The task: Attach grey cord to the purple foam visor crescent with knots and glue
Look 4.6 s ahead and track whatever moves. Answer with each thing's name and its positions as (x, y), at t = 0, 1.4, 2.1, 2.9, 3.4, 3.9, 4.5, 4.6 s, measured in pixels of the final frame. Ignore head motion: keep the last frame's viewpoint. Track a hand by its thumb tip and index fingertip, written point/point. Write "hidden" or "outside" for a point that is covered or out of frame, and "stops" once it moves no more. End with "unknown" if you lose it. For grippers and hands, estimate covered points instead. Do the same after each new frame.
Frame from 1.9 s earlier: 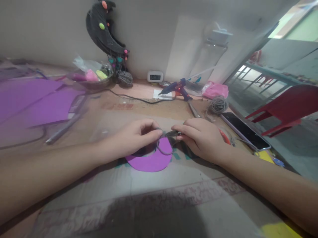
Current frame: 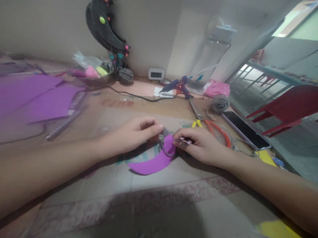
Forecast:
purple foam crescent: (157, 164) (151, 169) (150, 170) (152, 169) (151, 170) (153, 170) stops
grey cord loop: (163, 145) (160, 153) (158, 154) (160, 153) stops
small metal snips: (183, 141) (171, 139) (170, 140) (171, 139) (170, 139) (170, 139) (175, 133) (178, 135)
right hand: (176, 143)/(173, 148) (175, 143)/(173, 135) (173, 143)/(172, 135) (176, 146)/(172, 133) (173, 146)/(172, 136) (173, 145)/(172, 136) (178, 139)/(175, 130) (176, 143)/(175, 132)

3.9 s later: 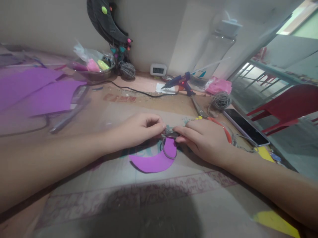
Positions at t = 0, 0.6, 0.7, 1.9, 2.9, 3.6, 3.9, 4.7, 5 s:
purple foam crescent: (157, 164) (157, 162) (157, 162) (157, 159) (158, 160) (160, 168) (160, 170) (155, 165) (156, 166)
small metal snips: (173, 134) (179, 129) (180, 131) (182, 143) (182, 142) (184, 146) stops
left hand: (166, 126)/(159, 137) (166, 125)/(159, 137) (166, 125)/(160, 137) (170, 133)/(165, 139) (169, 123)/(163, 133) (169, 128)/(162, 140) (169, 129)/(161, 142) (172, 134)/(168, 138) (170, 131)/(166, 140)
right hand: (176, 140)/(175, 131) (181, 134)/(178, 125) (179, 138)/(178, 128) (175, 143)/(178, 147) (176, 143)/(177, 147) (175, 144)/(179, 150) (174, 144)/(178, 150) stops

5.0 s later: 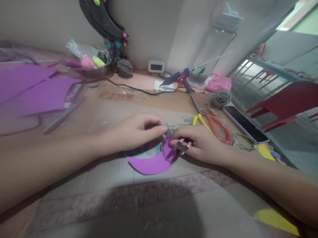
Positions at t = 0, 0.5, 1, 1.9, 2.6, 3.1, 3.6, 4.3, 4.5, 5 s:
purple foam crescent: (155, 165) (151, 166) (151, 166) (151, 167) (151, 167) (149, 167) stops
grey cord loop: (163, 149) (160, 152) (160, 152) (160, 152) (160, 151) (159, 151) (160, 152) (158, 152) stops
small metal snips: (183, 146) (180, 132) (174, 131) (173, 133) (172, 133) (172, 134) (174, 134) (173, 134) (172, 134) (171, 136)
left hand: (169, 129)/(164, 138) (166, 128)/(160, 137) stops
right hand: (172, 144)/(177, 148) (184, 136)/(173, 125) (179, 135)/(172, 122) (177, 135)/(172, 127) (177, 135)/(170, 127) (176, 136)/(171, 127) (179, 138)/(172, 126) (178, 137)/(173, 126) (176, 138)/(172, 128) (175, 139)/(173, 130)

